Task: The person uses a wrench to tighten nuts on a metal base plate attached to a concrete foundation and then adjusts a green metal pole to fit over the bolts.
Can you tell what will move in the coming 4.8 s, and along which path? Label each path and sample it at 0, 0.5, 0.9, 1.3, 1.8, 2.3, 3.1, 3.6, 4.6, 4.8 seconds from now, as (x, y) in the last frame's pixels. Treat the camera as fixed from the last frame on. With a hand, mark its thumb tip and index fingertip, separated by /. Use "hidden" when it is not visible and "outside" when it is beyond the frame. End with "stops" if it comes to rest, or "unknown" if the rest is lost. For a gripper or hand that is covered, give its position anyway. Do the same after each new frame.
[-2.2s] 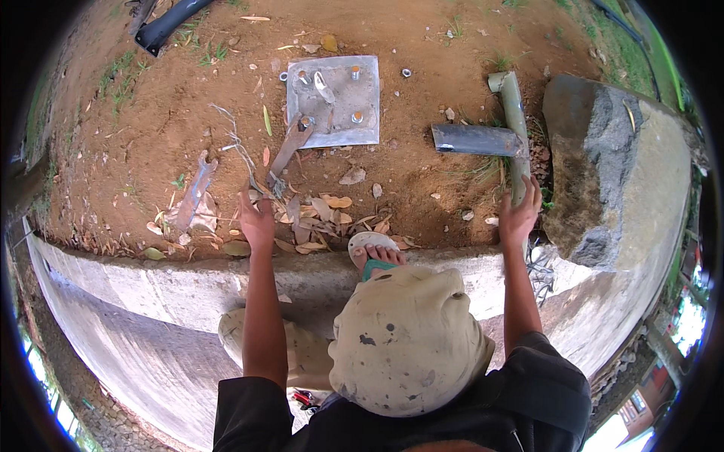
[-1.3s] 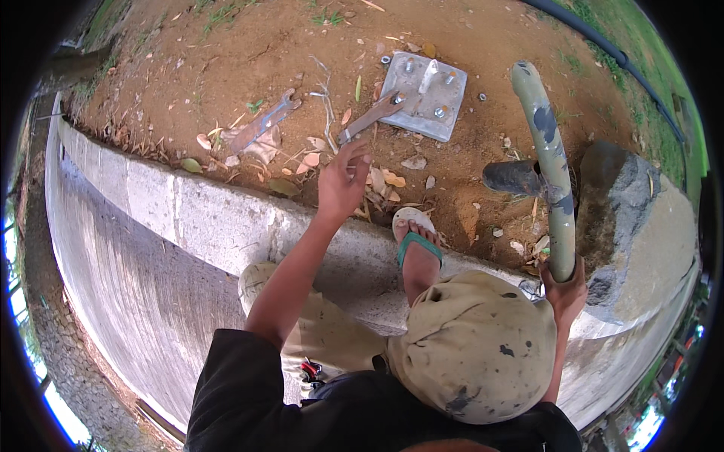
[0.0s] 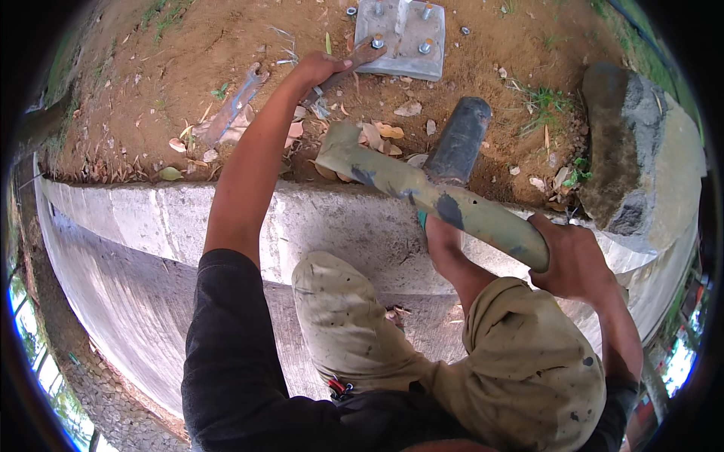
green metal pipe with dark side branch: (443, 203) (301, 242) (269, 217) (272, 181) (276, 176) (277, 169) (295, 165) (289, 168) (429, 163) (461, 149)
rusty brown wrench with wire tied on: (353, 61) (332, 70) (335, 72) (342, 65) (341, 64) (341, 64) (348, 58) (342, 60) (361, 58) (363, 60)
left hand: (349, 65)/(339, 72) (326, 68)/(321, 72) (338, 65)/(327, 75) (346, 58)/(330, 66) (302, 42)/(290, 38) (246, 124)/(246, 128) (254, 128)/(250, 134) (199, 94)/(200, 112) (335, 181)/(327, 195) (379, 183)/(366, 197)
right hand: (537, 269)/(536, 227) (428, 272)/(410, 233) (371, 270)/(363, 210) (345, 247)/(352, 198) (343, 245)/(351, 193) (328, 242)/(338, 192) (395, 229)/(403, 198) (402, 228)/(404, 193) (545, 110)/(532, 90) (541, 77)/(528, 62)

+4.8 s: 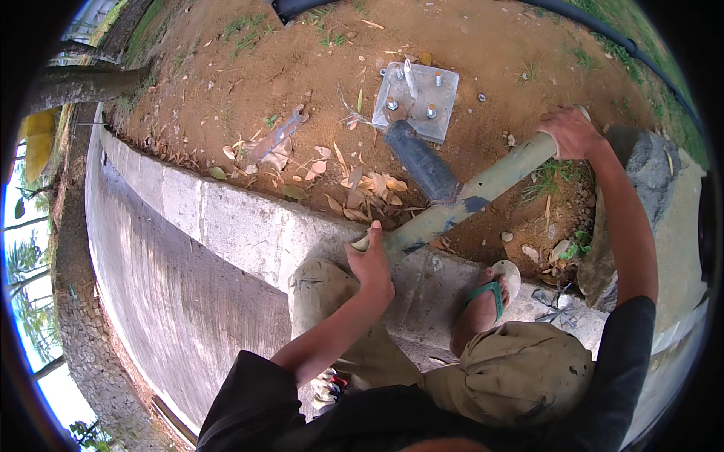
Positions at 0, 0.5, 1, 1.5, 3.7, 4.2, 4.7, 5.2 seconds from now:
green metal pipe with dark side branch: (456, 208) (504, 176) (500, 190) (496, 214) (497, 244) (499, 242) (501, 250) (503, 253)
rusty brown wrench with wire tied on: (395, 116) (402, 117) (403, 122) (410, 131) (378, 105) (378, 107) (376, 109) (365, 110)
left hand: (375, 220)/(366, 230) (450, 236)/(437, 248) (398, 124)/(401, 130) (409, 134)/(410, 139) (373, 98)/(375, 94) (375, 102)/(371, 101) (375, 116)/(374, 101) (430, 265)/(436, 279)
right hand: (556, 149)/(544, 133) (546, 95)/(536, 85) (555, 113)/(542, 98) (590, 140)/(570, 121) (605, 176)/(582, 155) (605, 173)/(580, 152) (597, 210)/(580, 187) (613, 229)/(602, 204)

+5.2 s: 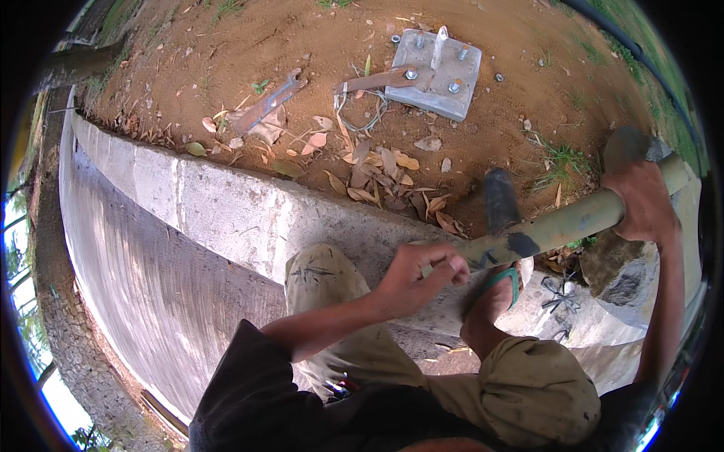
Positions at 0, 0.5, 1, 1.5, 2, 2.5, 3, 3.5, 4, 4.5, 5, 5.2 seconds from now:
green metal pipe with dark side branch: (518, 241) (308, 206) (233, 164) (246, 146) (238, 136) (260, 125) (260, 124) (259, 123) (258, 128) (256, 125) stops
left hand: (457, 260)/(459, 273) (317, 195)/(354, 193) (235, 158)/(259, 155) (285, 167)/(274, 161) (265, 169)/(266, 159) (294, 158)/(288, 150) (279, 157)/(289, 157) (277, 163)/(285, 152) (277, 162)/(280, 154) (270, 166)/(279, 152) (266, 170)/(270, 154) (266, 169)/(272, 153)
right hand: (624, 222)/(616, 198) (448, 272)/(452, 223) (338, 280)/(333, 240) (288, 266)/(307, 227) (277, 281)/(287, 234) (310, 251)/(322, 231) (298, 273)/(305, 234) (282, 279)/(295, 228) (400, 89)/(391, 100) (393, 71)/(383, 74) (386, 76)/(376, 77) (386, 75)/(376, 77)

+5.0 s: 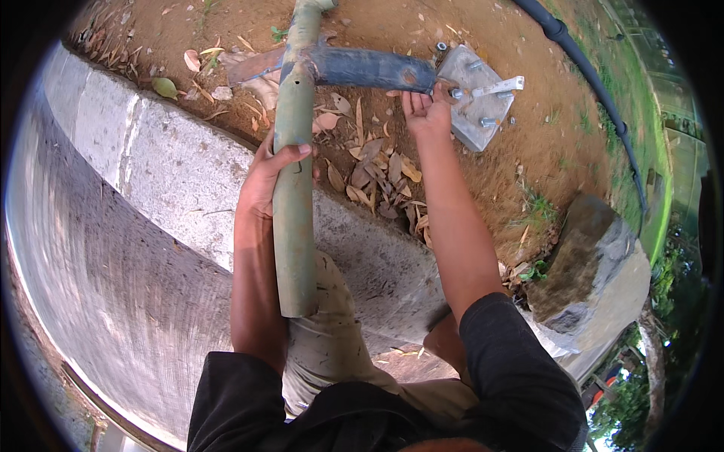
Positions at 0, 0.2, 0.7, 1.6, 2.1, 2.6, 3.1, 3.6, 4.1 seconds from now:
green metal pipe with dark side branch: (297, 82) (299, 83) (305, 72) (312, 86) (330, 93) (350, 122) (340, 153) (345, 120) (351, 139)
rusty brown wrench with wire tied on: (443, 86) (444, 86) (447, 87) (453, 93) (453, 93) (453, 93) (453, 93) (453, 93) (456, 98)
left hand: (307, 146)/(304, 123) (309, 145)/(306, 123) (307, 130)/(307, 114) (338, 151)/(324, 131) (359, 152)/(343, 141) (381, 174)/(362, 165) (235, 56)/(216, 61) outside (287, 3)/(261, 17)
right hand: (440, 85)/(428, 81) (439, 84)/(427, 81) (443, 81)/(432, 79) (417, 125)/(407, 121) (330, 271)/(337, 250) (367, 284)/(366, 270) (401, 317)/(394, 296) (421, 316)/(412, 290) (447, 312)/(459, 263)

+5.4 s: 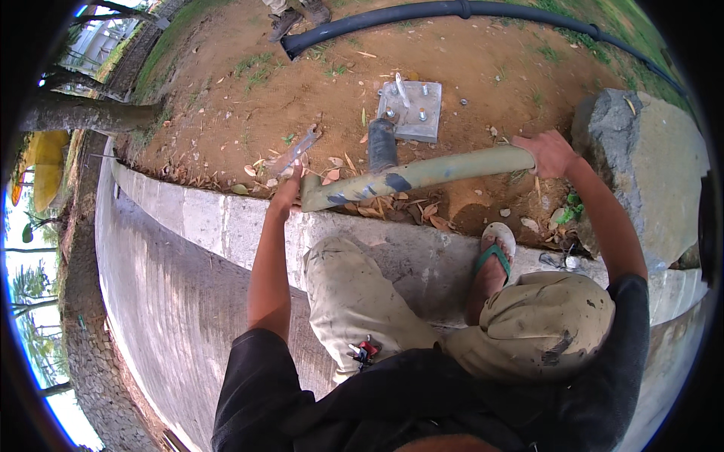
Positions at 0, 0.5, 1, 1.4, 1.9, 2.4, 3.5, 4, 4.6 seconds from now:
green metal pipe with dark side branch: (390, 181) (393, 184) (433, 174) (446, 176) (451, 179) (461, 175) (488, 143) (490, 182) (517, 192)
rusty brown wrench with wire tied on: (387, 118) (385, 117) (393, 117) (392, 116) (392, 117) (398, 117) (397, 120) (405, 128) (404, 133)
left hand: (299, 163)/(309, 186) (308, 170)/(319, 181) (342, 189)/(351, 199) (356, 194)/(363, 203) (359, 196)/(368, 203) (362, 206)/(373, 212) (440, 203)/(452, 205) (413, 213)/(423, 217) (408, 139)/(413, 141)
right hand: (533, 167)/(517, 145) (535, 156)/(517, 135) (534, 104)/(518, 87) (531, 92)/(560, 92) (497, 132)/(509, 138) (491, 121)/(507, 124) (489, 91)/(489, 99) (509, 119)/(522, 118) (542, 121)/(561, 111)

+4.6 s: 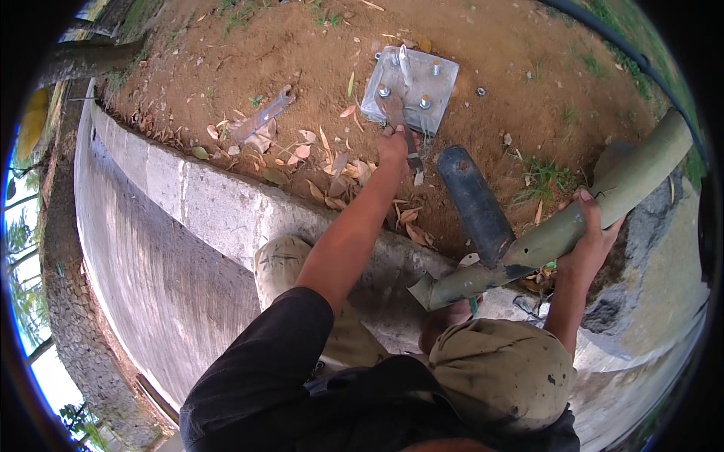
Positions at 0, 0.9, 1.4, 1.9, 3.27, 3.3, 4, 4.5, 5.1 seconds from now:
green metal pipe with dark side branch: (516, 259) (535, 224) (531, 219) (533, 223) (533, 224) (532, 223) (529, 220) (520, 222) (347, 179)
rusty brown wrench with wire tied on: (398, 120) (395, 130) (352, 114) (343, 101) (348, 100) (348, 100) (353, 102) (352, 101) (262, 128)
left hand: (402, 123)/(409, 127) (385, 128)/(394, 136) (347, 107)/(350, 118) (339, 94)/(342, 101) (348, 92)/(352, 99) (348, 92)/(351, 98) (349, 97)/(347, 106) (344, 105)/(340, 93) (423, 221)/(355, 175)
right hand: (584, 192)/(607, 180) (598, 174)/(628, 176) (587, 170)/(619, 167) (596, 181)/(612, 176) (592, 188)/(603, 171) (593, 187)/(605, 170) (587, 171)/(609, 170) (582, 170)/(614, 170) (300, 118)/(357, 34)

